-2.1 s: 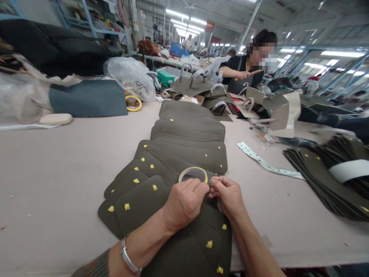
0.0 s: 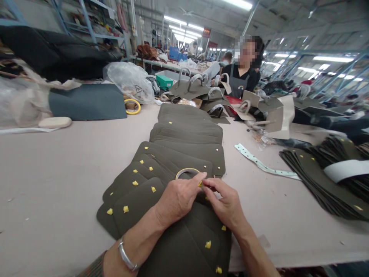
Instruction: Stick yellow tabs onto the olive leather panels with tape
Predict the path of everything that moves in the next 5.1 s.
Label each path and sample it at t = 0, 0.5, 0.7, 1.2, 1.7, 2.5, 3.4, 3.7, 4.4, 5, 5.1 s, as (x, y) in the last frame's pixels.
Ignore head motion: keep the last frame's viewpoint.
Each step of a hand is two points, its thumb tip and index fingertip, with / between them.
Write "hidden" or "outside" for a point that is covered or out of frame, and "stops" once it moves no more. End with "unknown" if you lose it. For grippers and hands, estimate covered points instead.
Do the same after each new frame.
yellow tape roll: (189, 180) (187, 179) (188, 177) (183, 170) (179, 170) (179, 171) (186, 172) (188, 175) (188, 177) (184, 172) (182, 171)
small yellow tape tab: (201, 185) (203, 184) (205, 183) hidden hidden (202, 188) (202, 193) stops
small yellow tape tab: hidden hidden hidden hidden hidden hidden hidden (200, 177) (202, 182) (210, 172) (209, 172)
left hand: (199, 189)/(205, 174) (198, 186)/(200, 189) (200, 186)/(200, 192) (193, 182)/(196, 182) (188, 184)/(190, 184) (188, 185)/(191, 184) (197, 181)/(202, 175) (198, 182)/(203, 168) (199, 186)/(201, 186) (196, 183)/(197, 185) (194, 183)/(195, 185)
right hand: (207, 188)/(202, 185) (207, 188)/(203, 190) (205, 183)/(205, 187) (205, 174)/(205, 176) (205, 184)/(206, 187) (204, 187)/(205, 186) (204, 188)/(204, 193) (209, 181)/(205, 178) (206, 186)/(203, 188) (210, 172)/(211, 172) (211, 172)/(211, 172)

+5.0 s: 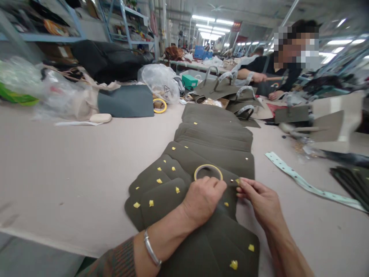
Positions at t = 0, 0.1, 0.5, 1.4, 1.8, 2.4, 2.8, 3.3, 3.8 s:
small yellow tape tab: (238, 182) (236, 181) (235, 181) (232, 180) stops
left hand: (222, 191)/(222, 193) (219, 190)/(219, 192) (218, 192)/(219, 193) (216, 190)/(217, 192) (215, 190)/(217, 192) (215, 189)/(217, 192) stops
right hand: (238, 181)/(238, 181) (239, 182)/(238, 181) (233, 180)/(230, 181) (236, 180)/(235, 183) (234, 180)/(233, 185) (233, 180)/(232, 185) (234, 183)/(234, 186) (231, 177)/(232, 184) (236, 173)/(235, 177)

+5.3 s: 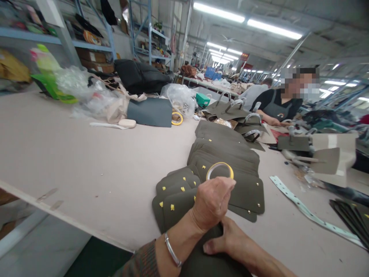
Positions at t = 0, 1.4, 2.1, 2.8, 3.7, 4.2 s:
yellow tape roll: (220, 174) (152, 164) stops
stack of olive leather panels: (199, 227) (236, 231) (231, 232) (228, 220) (225, 218) (231, 219)
left hand: (229, 191)/(237, 186) (188, 203)/(184, 170) (205, 219)/(204, 206) (222, 219)/(232, 203) (222, 220)/(234, 206) (206, 220)/(221, 193)
right hand: (208, 252)/(201, 221) (242, 237)/(232, 210) (244, 238)/(232, 214) outside/(295, 253) (255, 249)/(277, 228) (254, 247)/(253, 238)

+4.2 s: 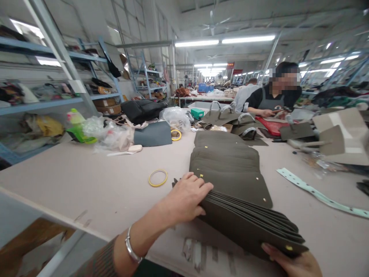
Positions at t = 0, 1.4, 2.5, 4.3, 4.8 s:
stack of olive leather panels: (236, 215) (352, 250) outside outside outside
left hand: (205, 215)/(213, 189) (250, 197)/(246, 192) outside unknown
right hand: (263, 240)/(265, 233) outside outside unknown

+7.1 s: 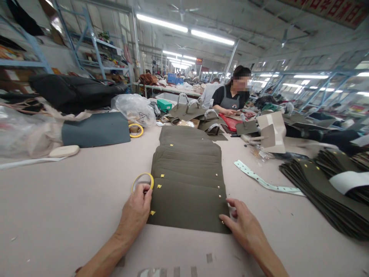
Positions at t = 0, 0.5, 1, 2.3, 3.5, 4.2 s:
yellow tape roll: (142, 184) (154, 186) (189, 261) (192, 244) (190, 210) (190, 210)
left hand: (149, 190)/(150, 191) (152, 198)/(155, 199) outside (209, 275)/(218, 262) (204, 227)/(203, 230) (202, 228)/(203, 229)
right hand: (225, 215)/(225, 203) (215, 206)/(213, 202) (194, 240)/(185, 231) (226, 274)/outside (224, 220)/(224, 228) (229, 228)/(223, 229)

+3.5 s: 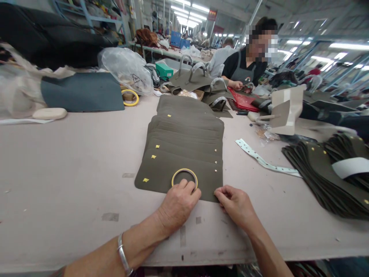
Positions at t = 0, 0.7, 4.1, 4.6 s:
yellow tape roll: (184, 180) (184, 180) hidden (119, 154)
fanned row of olive leather panels: (186, 129) (186, 129) (181, 139) (186, 142)
right hand: (216, 191)/(216, 197) (220, 198)/(214, 198) (194, 107)/(196, 105) (222, 143)/(221, 139)

